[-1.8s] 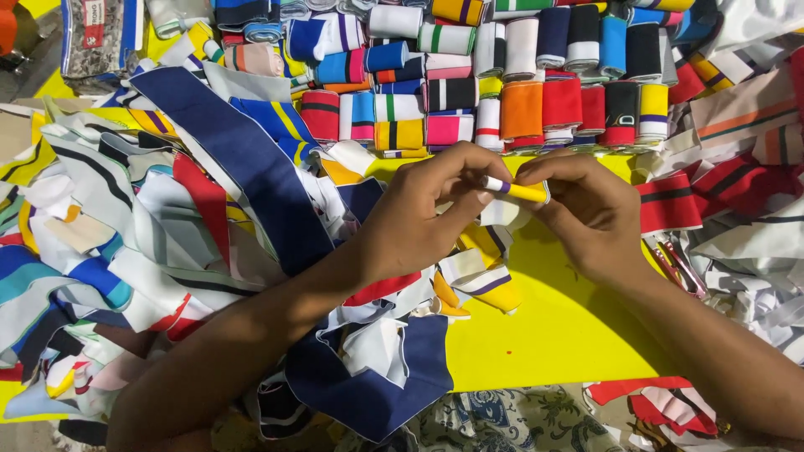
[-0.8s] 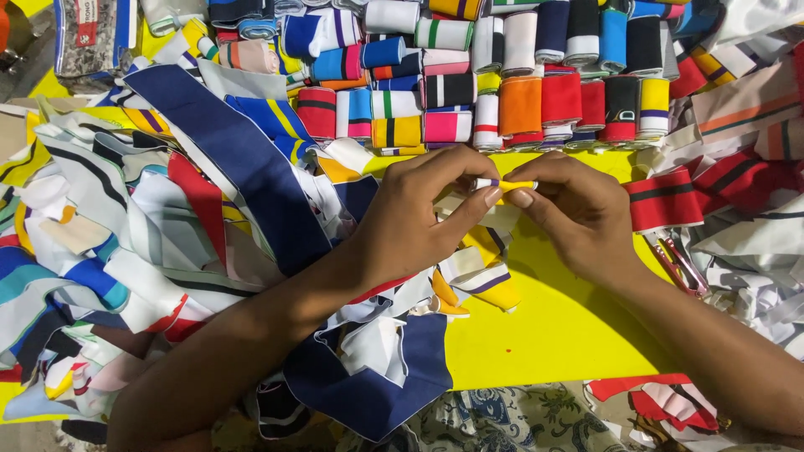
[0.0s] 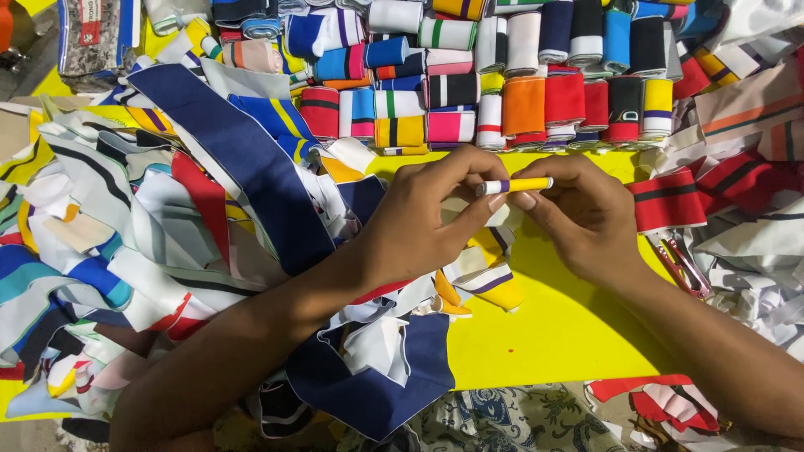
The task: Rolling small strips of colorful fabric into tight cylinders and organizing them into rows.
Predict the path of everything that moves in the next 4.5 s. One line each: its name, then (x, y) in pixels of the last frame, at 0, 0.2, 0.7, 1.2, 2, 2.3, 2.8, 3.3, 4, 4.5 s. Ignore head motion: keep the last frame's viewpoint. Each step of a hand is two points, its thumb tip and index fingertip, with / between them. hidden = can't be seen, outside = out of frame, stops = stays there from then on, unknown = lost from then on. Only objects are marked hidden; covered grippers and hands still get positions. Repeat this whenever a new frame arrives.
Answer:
left hand: (499, 199)/(508, 176) (499, 196)/(507, 173) (471, 180)/(501, 175) (496, 203)/(503, 171) (497, 196)/(499, 183) (495, 192)/(500, 174) (498, 191)/(506, 168) (481, 176)/(498, 168) (499, 196)/(493, 184) (496, 195)/(493, 175)
right hand: (525, 202)/(523, 181) (530, 196)/(525, 174) (554, 193)/(536, 173) (533, 195)/(531, 171) (523, 197)/(516, 176) (524, 200)/(523, 173) (532, 192)/(531, 167) (540, 197)/(525, 172) (523, 197)/(518, 178) (521, 199)/(516, 173)

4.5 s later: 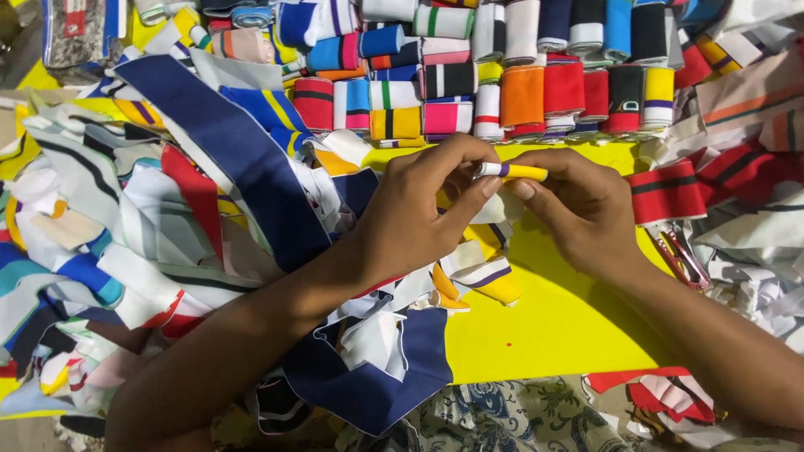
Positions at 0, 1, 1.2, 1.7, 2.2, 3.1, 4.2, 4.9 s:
yellow, purple and white fabric roll: (513, 171) (514, 169) (516, 170) (512, 189) (510, 178) (521, 167) (510, 175) (510, 177)
left hand: (495, 187)/(492, 166) (499, 188)/(493, 169) (500, 189)/(496, 165) (463, 198)/(493, 178) (492, 195)/(498, 165) (503, 196)/(496, 148) outside (520, 450)/(548, 384)
right hand: (521, 191)/(516, 165) (521, 192)/(522, 158) (526, 189)/(528, 161) (544, 210)/(532, 173) (519, 196)/(513, 165) (531, 183)/(529, 156) (520, 192)/(514, 165) (522, 193)/(514, 169)

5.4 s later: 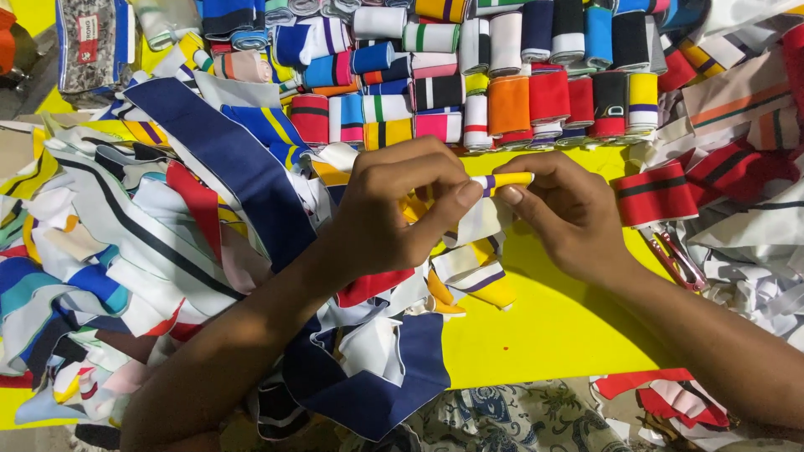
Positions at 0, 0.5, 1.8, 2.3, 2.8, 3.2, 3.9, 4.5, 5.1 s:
yellow, purple and white fabric roll: (501, 181) (502, 180) (496, 189) (495, 194) (496, 193) (490, 193) (494, 187) (489, 186) (485, 187)
left hand: (473, 197)/(459, 205) (486, 203)/(477, 183) (487, 207)/(482, 187) (475, 214)/(478, 189) (477, 214)/(475, 202) (479, 207)/(473, 191) (472, 203)/(477, 180) (473, 207)/(482, 164) (477, 207)/(472, 179)
right hand: (508, 198)/(504, 173) (510, 197)/(507, 171) (505, 216)/(508, 183) (508, 210)/(513, 180) (508, 212)/(505, 161) (498, 209)/(497, 194) (499, 207)/(506, 176) (502, 201)/(496, 174) (497, 202)/(493, 180)

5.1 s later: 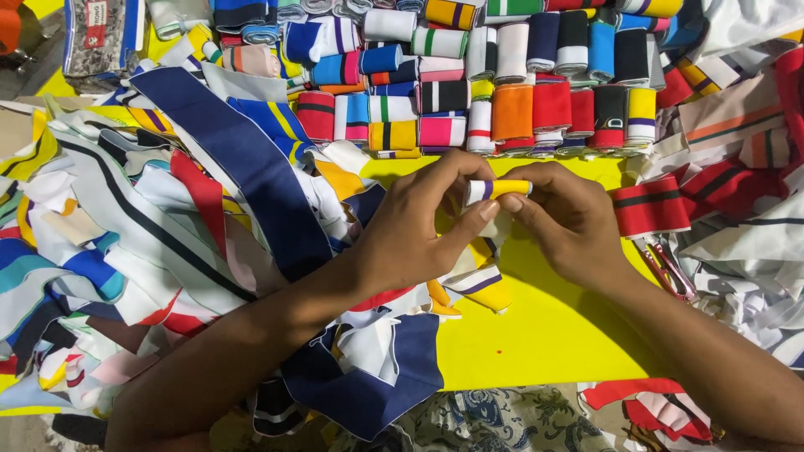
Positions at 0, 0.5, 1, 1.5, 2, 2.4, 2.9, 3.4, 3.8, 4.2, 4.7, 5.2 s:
left hand: (492, 208)/(487, 181) (487, 208)/(489, 180) (495, 219)/(501, 174) (494, 207)/(489, 183) (491, 207)/(490, 187) (494, 204)/(488, 181) (492, 210)/(494, 178) (492, 208)/(500, 164) (495, 201)/(491, 180) (494, 201)/(492, 181) (488, 202)/(495, 175) (491, 207)/(501, 165)
right hand: (508, 205)/(505, 183) (509, 205)/(512, 182) (529, 220)/(516, 194) (516, 206)/(520, 181) (511, 206)/(508, 187) (514, 205)/(513, 181) (520, 209)/(520, 181) (515, 206)/(518, 163) (518, 203)/(518, 179) (516, 204)/(519, 180) (518, 206)/(520, 175) (528, 219)/(514, 190)

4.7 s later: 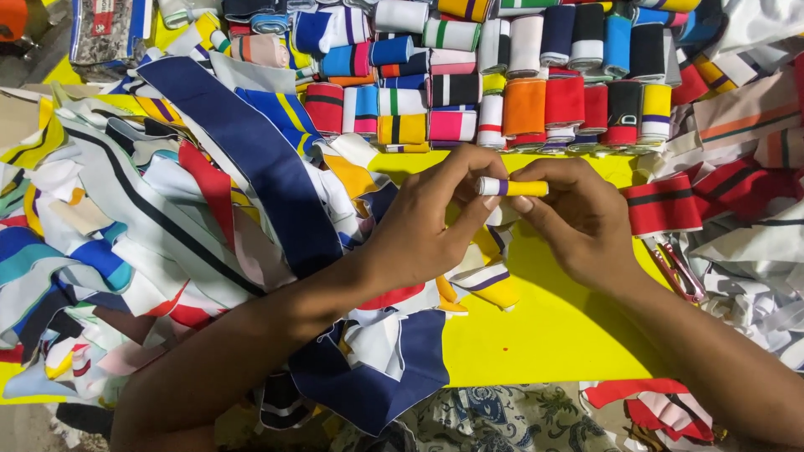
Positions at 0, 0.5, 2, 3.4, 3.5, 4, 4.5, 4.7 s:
left hand: (492, 203)/(500, 176) (495, 208)/(505, 166) (495, 203)/(488, 179) (498, 212)/(493, 190) (498, 212)/(495, 191) (494, 217)/(493, 197) stops
right hand: (521, 208)/(524, 177) (531, 220)/(517, 192) (521, 197)/(527, 163) (520, 200)/(528, 161) (520, 200)/(527, 165) stops

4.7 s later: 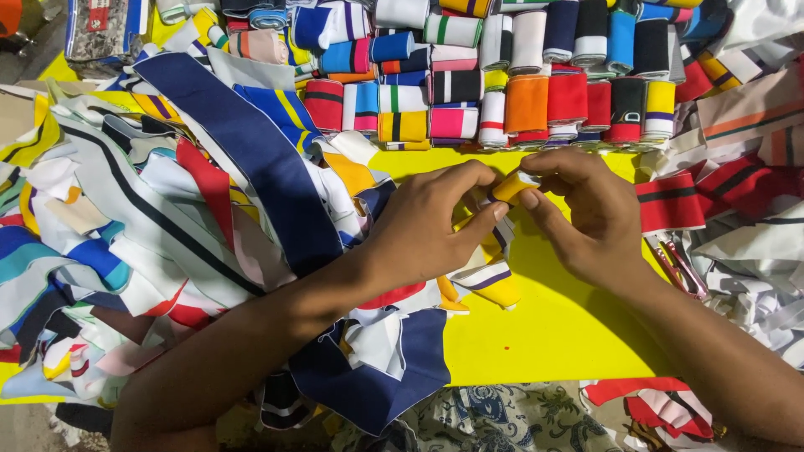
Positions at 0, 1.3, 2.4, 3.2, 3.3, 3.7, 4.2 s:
yellow, purple and white fabric roll: (510, 187) (530, 149) (452, 113) stops
loose yellow, purple and white fabric strip: (484, 269) (484, 269) (484, 269) (484, 269) (484, 269) (473, 264) (511, 198)
left hand: (495, 213)/(495, 191) (474, 197)/(466, 193) (430, 148)/(426, 121) (433, 148)/(442, 114) (434, 149)/(447, 134) (478, 193)/(486, 132) (499, 249)/(503, 248)
right hand: (526, 198)/(529, 162) (550, 145)/(539, 129) (473, 124)/(459, 101) (477, 135)/(464, 118) (482, 173)/(477, 160) (512, 246)/(504, 217) (540, 161)/(541, 143)

